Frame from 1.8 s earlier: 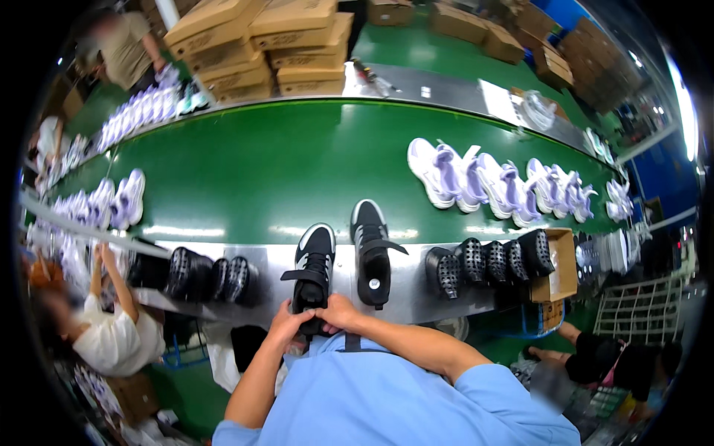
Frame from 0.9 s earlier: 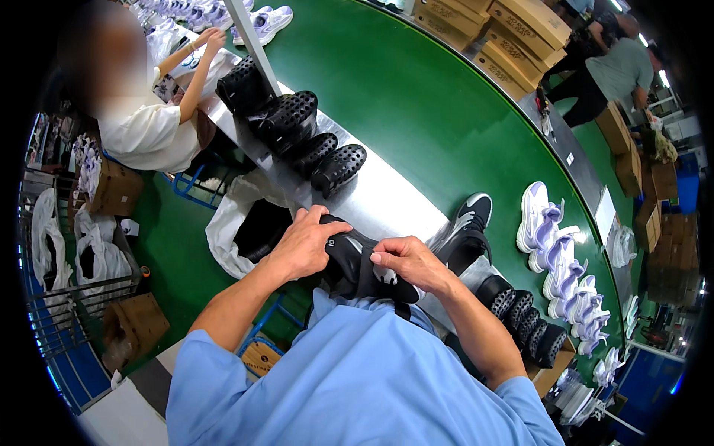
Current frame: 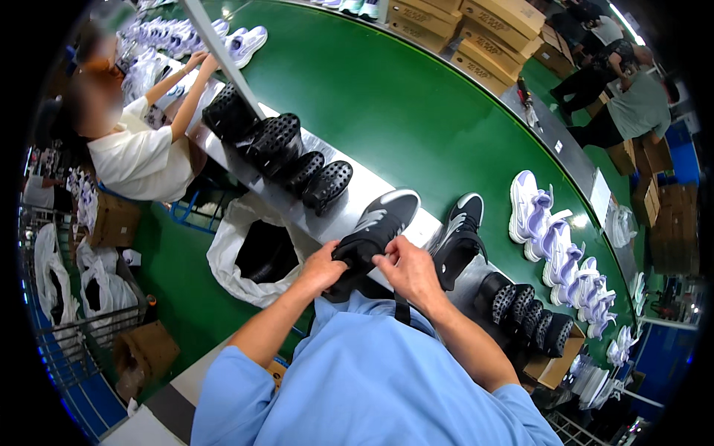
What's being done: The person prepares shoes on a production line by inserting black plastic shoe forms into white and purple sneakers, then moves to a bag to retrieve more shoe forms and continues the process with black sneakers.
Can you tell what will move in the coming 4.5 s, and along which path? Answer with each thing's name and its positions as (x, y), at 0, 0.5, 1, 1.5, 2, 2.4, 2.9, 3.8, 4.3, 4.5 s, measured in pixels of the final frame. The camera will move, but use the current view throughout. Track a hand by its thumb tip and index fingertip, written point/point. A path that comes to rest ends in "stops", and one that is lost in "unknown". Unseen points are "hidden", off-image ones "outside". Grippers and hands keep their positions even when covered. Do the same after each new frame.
black sneaker with grey trim: (374, 234) (384, 213) (397, 210) (397, 210) (397, 210) (397, 210) (397, 210) (390, 202) (398, 123) (345, 99)
black sneaker with grey trim: (459, 240) (459, 240) (452, 233) (442, 235) (442, 237) (436, 236) (438, 234) (415, 213) (417, 153) (372, 122)
white and purple sneaker: (524, 206) (524, 206) (524, 206) (524, 206) (524, 206) (524, 206) (524, 206) (524, 206) (524, 206) (512, 182)
white and purple sneaker: (542, 231) (542, 231) (542, 231) (542, 231) (542, 231) (542, 231) (542, 231) (542, 231) (537, 209) (529, 203)
left hand: (344, 265)/(340, 243) (362, 245)/(352, 236) (436, 263)/(425, 255) (426, 256)/(409, 251) (425, 241)/(413, 249) (421, 242)/(411, 252) (416, 252)/(410, 240) (374, 278)/(394, 259) (395, 185)/(394, 169) (345, 149)/(350, 136)
right hand: (378, 257)/(391, 251) (381, 239)/(388, 234) (418, 259)/(417, 265) (400, 259)/(404, 267) (456, 249)/(447, 255) (434, 258)/(430, 262) (437, 266)/(443, 265) (409, 255)/(421, 245) (499, 233)/(512, 212) (494, 213)/(500, 209)

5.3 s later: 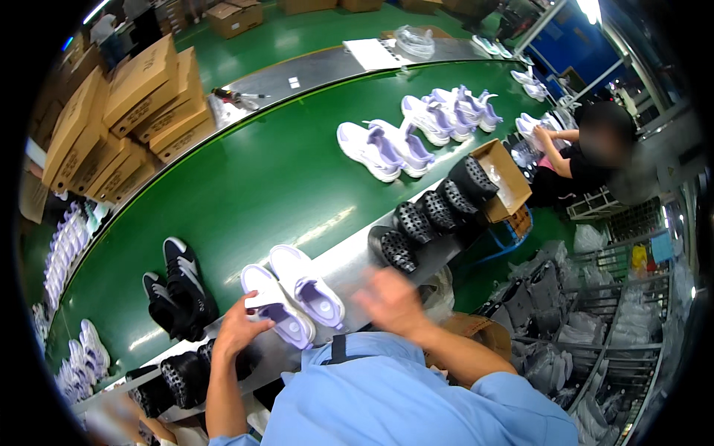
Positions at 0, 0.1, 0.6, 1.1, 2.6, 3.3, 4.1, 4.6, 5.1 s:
white and purple sneaker: (307, 285) (307, 285) (308, 286) (314, 285) (318, 259) (302, 285) stops
black perforated plastic shoe form: hidden hidden (462, 197) (344, 303) (328, 272) hidden hidden hidden hidden
black perforated plastic shoe form: hidden hidden hidden hidden hidden hidden (174, 387) (224, 350) (298, 343)
left hand: (270, 321)/(252, 289) (264, 312)/(241, 280) (296, 289)/(286, 286) (319, 283)/(311, 280) (327, 287)/(302, 269) (222, 387)/(225, 391) (191, 404)/(179, 406) (254, 380)/(220, 371) (288, 315)/(276, 307)
right hand: (366, 293)/(371, 276) (433, 244)/(446, 232) (468, 216)/(483, 214) (357, 311)/(376, 310) (334, 274)/(341, 260) (354, 296)/(362, 291) (314, 329)/(322, 326) (242, 349)/(242, 341) (312, 362)/(327, 338)

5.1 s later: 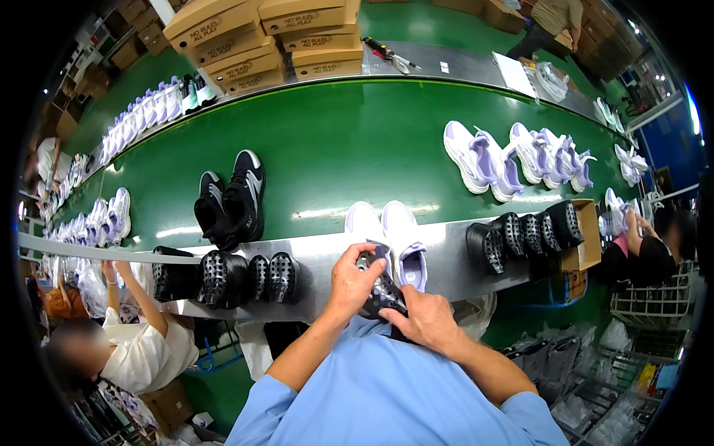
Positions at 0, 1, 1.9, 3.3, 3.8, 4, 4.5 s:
white and purple sneaker: (364, 232) (358, 248) (367, 249) (263, 183) (265, 193) stops
white and purple sneaker: (404, 244) (404, 244) (411, 242) (302, 181) stops
white and purple sneaker: (466, 157) (466, 157) (466, 157) (433, 156) (372, 254) (355, 241) (361, 244)
white and purple sneaker: (499, 167) (499, 167) (499, 167) (460, 160) (411, 237) (408, 242) (422, 267)
black perforated plastic shoe form: (382, 290) (376, 263) (372, 260) hidden hidden hidden hidden
left hand: (382, 260)/(371, 248) (356, 249)/(361, 246) (375, 297)/(373, 276) (300, 221)/(296, 199) (387, 249)/(388, 207) (395, 257)/(381, 241) (408, 233)/(399, 226)
right hand: (385, 314)/(408, 297) (395, 273)/(401, 267) (436, 258)/(447, 244) (445, 180)/(450, 171) (387, 287)/(386, 273) (392, 293)/(397, 277) (417, 262)/(421, 263)

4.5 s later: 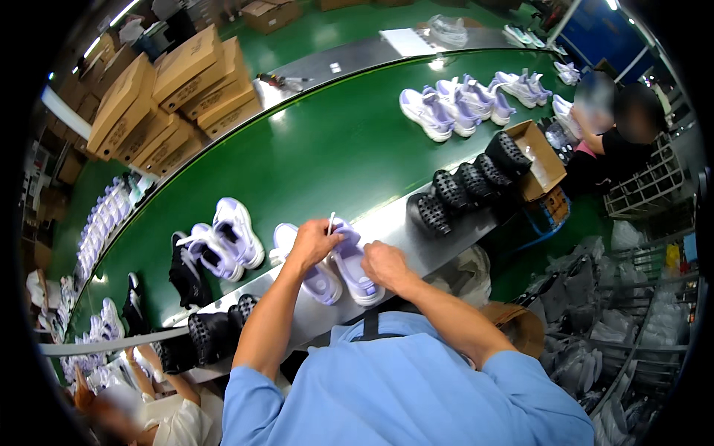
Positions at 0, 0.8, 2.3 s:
white and purple sneaker: (354, 262) (356, 239) (360, 248)
black perforated plastic shoe form: (508, 154) (507, 154) (374, 269)
left hand: (341, 236)/(333, 234) (332, 239)/(327, 240) (373, 256)/(366, 256)
right hand: (364, 258)/(370, 258) (497, 189)/(511, 189) (374, 280)/(389, 269)

